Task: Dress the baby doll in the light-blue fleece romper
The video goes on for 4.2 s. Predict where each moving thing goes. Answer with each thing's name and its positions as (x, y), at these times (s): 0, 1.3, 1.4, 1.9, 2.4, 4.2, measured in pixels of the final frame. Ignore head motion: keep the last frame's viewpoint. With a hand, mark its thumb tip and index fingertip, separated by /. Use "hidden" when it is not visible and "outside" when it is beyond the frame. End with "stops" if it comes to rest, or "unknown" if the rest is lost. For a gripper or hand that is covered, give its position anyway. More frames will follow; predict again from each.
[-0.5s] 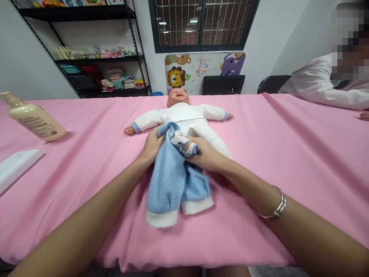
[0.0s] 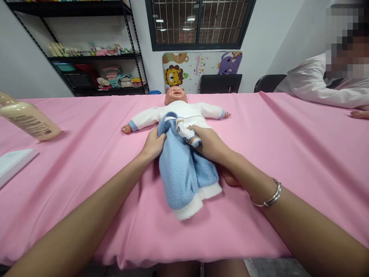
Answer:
baby doll in white clothes: (186, 117) (186, 117) (186, 117) (186, 117) (178, 109) (181, 118)
light-blue fleece romper: (183, 165) (178, 156) (178, 156) (180, 155) (185, 142) (198, 175)
left hand: (172, 130)/(173, 126) (167, 131)/(164, 124) (165, 132)/(159, 124) (180, 135)/(175, 142) (172, 141)/(174, 136) (205, 162)/(208, 166)
right hand: (193, 143)/(185, 137) (193, 143)/(185, 138) (193, 143)/(187, 139) (191, 143)/(185, 138) (208, 118)/(212, 121) (193, 117)/(191, 111)

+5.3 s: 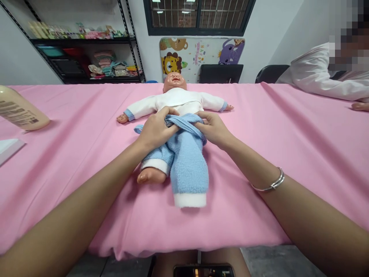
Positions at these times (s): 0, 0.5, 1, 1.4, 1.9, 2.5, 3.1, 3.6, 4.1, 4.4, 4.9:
light-blue fleece romper: (180, 154) (179, 151) (179, 152) (181, 149) (182, 151) (181, 148) (179, 147) (180, 143) (176, 145) (176, 143) (180, 143)
left hand: (182, 124)/(180, 117) (178, 128)/(182, 120) (184, 132)/(177, 121) (186, 136)/(174, 134) (176, 145)/(182, 128) (177, 133)/(184, 112) (171, 132)/(171, 132) (173, 131)/(180, 125) (173, 134)/(178, 120) (171, 126)/(172, 126) (170, 125)/(163, 124)

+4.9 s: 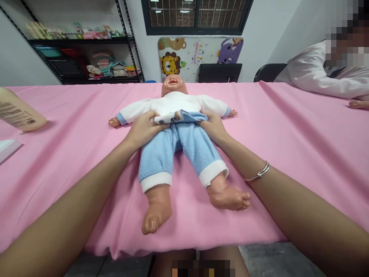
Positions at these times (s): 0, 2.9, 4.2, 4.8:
baby doll in white clothes: (176, 109) (179, 126) (183, 112) (182, 123)
light-blue fleece romper: (178, 142) (182, 141) (185, 127) (184, 135)
left hand: (167, 125)/(160, 124) (154, 117)/(151, 115) (155, 108)/(158, 111) unknown
right hand: (196, 120)/(196, 124) (195, 113)/(204, 123) (201, 112)/(204, 109) unknown

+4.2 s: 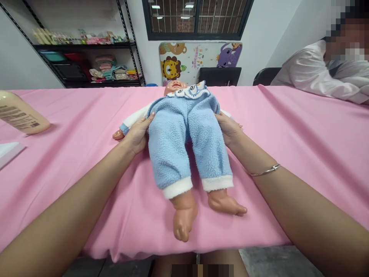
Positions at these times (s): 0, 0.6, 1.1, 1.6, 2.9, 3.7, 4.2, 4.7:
baby doll in white clothes: (184, 115) (184, 125) (183, 133) (184, 132) (177, 145) (179, 135) (176, 130) (185, 131)
light-blue fleece romper: (187, 129) (186, 138) (185, 144) (186, 143) (175, 160) (180, 147) (182, 147) (184, 143)

